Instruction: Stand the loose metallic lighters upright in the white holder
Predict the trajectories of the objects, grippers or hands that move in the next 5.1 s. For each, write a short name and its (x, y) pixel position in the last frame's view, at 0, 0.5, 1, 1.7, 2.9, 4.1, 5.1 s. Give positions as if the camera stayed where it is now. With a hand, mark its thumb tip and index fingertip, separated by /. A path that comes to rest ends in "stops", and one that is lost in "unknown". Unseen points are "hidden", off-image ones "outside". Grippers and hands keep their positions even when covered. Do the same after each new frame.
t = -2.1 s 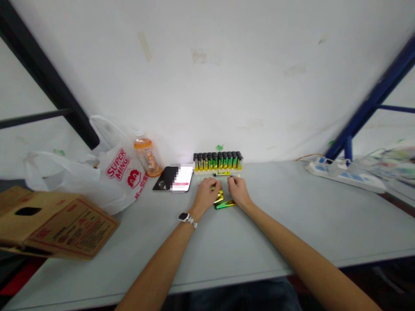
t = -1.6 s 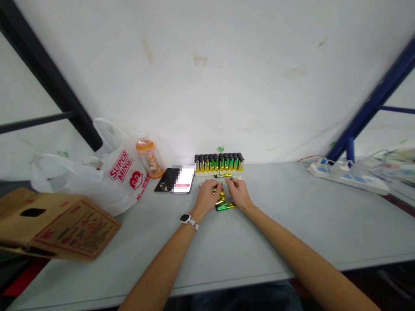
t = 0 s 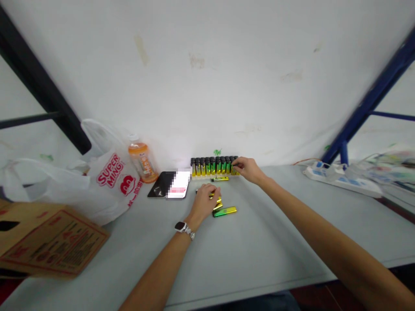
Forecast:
green-gold metallic lighter: (220, 180) (220, 180) (218, 180) (233, 185) (233, 187) (220, 176) (214, 170)
left hand: (220, 189)/(220, 197) (215, 186)/(217, 195) (215, 186)/(217, 194) (216, 186)/(217, 196) (217, 187)/(217, 196) (217, 187)/(217, 197) (223, 199)/(214, 187)
right hand: (235, 168)/(232, 167) (237, 168)/(233, 164) (222, 184)/(221, 180) (232, 174)/(229, 188) (232, 177)/(231, 192) (220, 173)/(219, 168) (216, 168)/(214, 168)

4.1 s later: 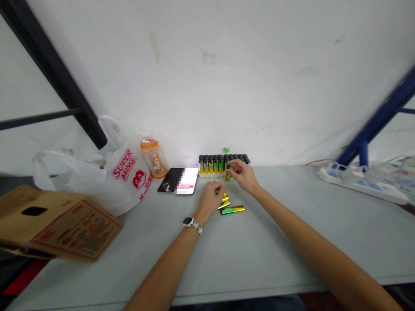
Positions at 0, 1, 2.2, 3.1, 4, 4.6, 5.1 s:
green-gold metallic lighter: (229, 174) (223, 167) stops
green-gold metallic lighter: (224, 205) (224, 205) (221, 192) hidden (221, 189) stops
green-gold metallic lighter: (232, 210) (232, 210) (233, 194) (221, 193) stops
green-gold metallic lighter: (226, 200) (222, 196) (223, 187) stops
green-gold metallic lighter: (225, 194) (221, 192) (221, 183) stops
left hand: (225, 185)/(225, 194) (231, 197)/(221, 184) (224, 201)/(223, 189) unknown
right hand: (228, 171)/(227, 166) (224, 165)/(222, 165) (239, 197)/(238, 195) (234, 185)/(234, 189) (232, 187)/(233, 192) (231, 187)/(231, 192) (223, 196)/(216, 188)

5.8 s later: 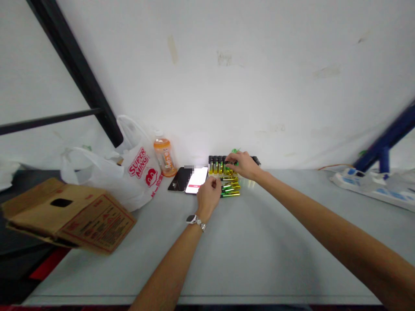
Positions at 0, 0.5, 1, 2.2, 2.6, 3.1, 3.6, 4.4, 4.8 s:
green-gold metallic lighter: (230, 194) (230, 194) (229, 194) (234, 189) (242, 187) (244, 189) (242, 189) (241, 191) (244, 183)
left hand: (218, 179)/(219, 187) (222, 183)/(221, 190) (226, 198)/(224, 194) (234, 180)/(231, 180) (238, 178)/(241, 188) (239, 185)/(240, 196) (238, 180)/(239, 196) (231, 177)/(243, 191) (236, 177)/(240, 184)
right hand: (226, 165)/(225, 163) (225, 165)/(224, 163) (224, 166)/(223, 165) (241, 172)/(238, 168) (243, 187)/(240, 188) (242, 196)/(239, 198) (242, 196)/(238, 198) (242, 189)/(240, 185) (246, 177)/(246, 174)

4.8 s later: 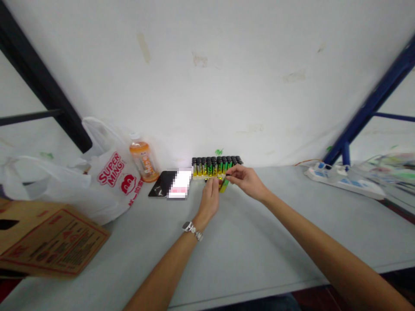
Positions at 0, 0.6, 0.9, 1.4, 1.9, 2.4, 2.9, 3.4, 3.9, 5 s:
green-gold metallic lighter: (224, 184) (219, 169) stops
green-gold metallic lighter: hidden (215, 189) (216, 189) (215, 186) (215, 189) (215, 192) (213, 192) (214, 191) (205, 184) (203, 171)
left hand: (217, 178)/(222, 185) (210, 193)/(211, 190) (209, 195)/(212, 191) (216, 187)/(215, 186) unknown
right hand: (227, 177)/(227, 175) (221, 167)/(217, 167) (222, 167)/(217, 167) (222, 171)/(218, 165) (224, 191)/(221, 191) (222, 198)/(220, 199) stops

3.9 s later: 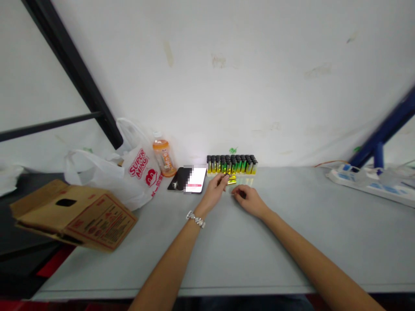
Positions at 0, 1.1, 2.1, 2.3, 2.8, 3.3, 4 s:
green-gold metallic lighter: (220, 180) (218, 168) stops
green-gold metallic lighter: (231, 182) (231, 182) (229, 187) (234, 186) (248, 186) stops
left hand: (229, 176)/(230, 181) (221, 166)/(222, 163) (218, 178)/(220, 171) (220, 180)/(222, 177) (233, 193)/(235, 195) (234, 194)/(233, 199) (234, 194)/(234, 199)
right hand: (236, 195)/(232, 195) (236, 195)/(232, 195) (230, 191)/(230, 187) (234, 190)/(233, 190) (246, 176)/(243, 192) stops

